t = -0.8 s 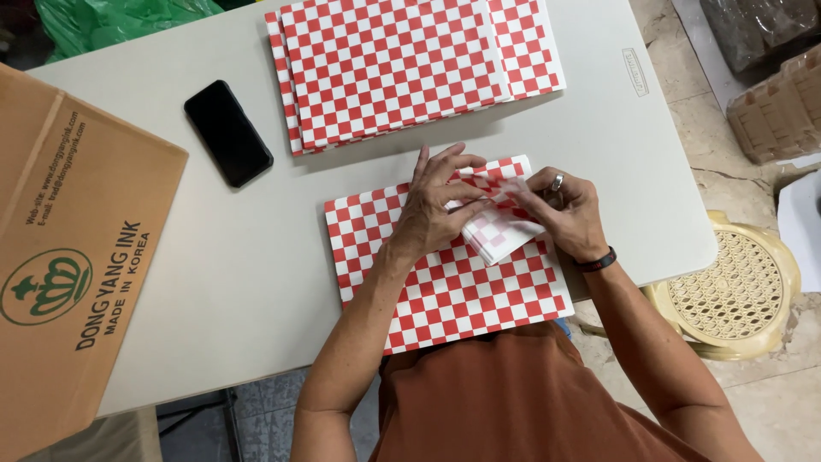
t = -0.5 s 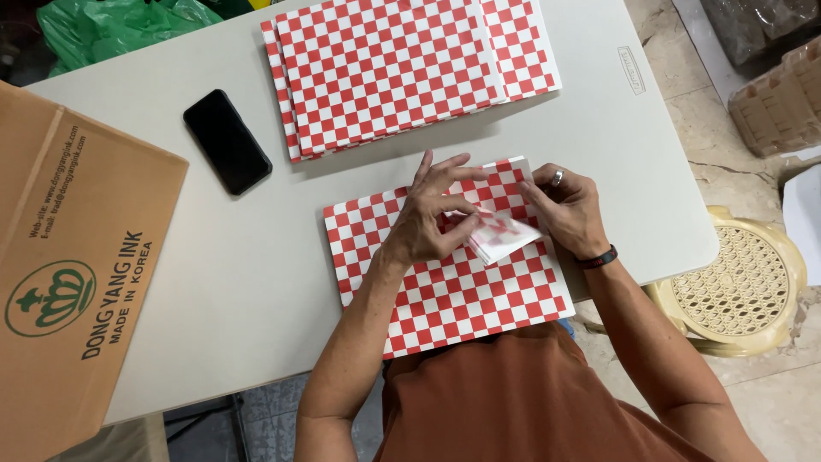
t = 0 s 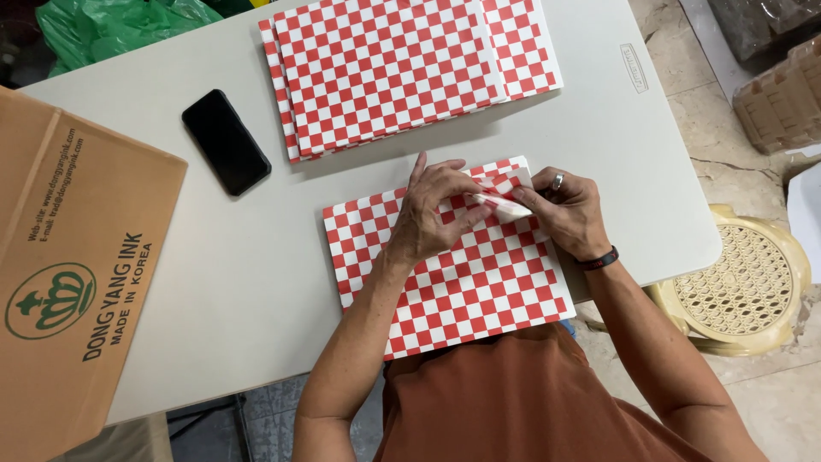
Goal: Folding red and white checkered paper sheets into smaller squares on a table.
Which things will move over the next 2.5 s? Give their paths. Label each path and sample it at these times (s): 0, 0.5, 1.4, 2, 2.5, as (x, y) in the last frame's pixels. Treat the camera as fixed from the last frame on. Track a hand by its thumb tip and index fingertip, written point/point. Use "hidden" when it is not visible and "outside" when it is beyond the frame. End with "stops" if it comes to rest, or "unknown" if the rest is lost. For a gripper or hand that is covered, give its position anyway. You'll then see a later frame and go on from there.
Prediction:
left hand: (492, 213)/(481, 199) (493, 207)/(476, 183) (489, 204)/(501, 186) (492, 211)/(479, 211) (488, 207)/(481, 198)

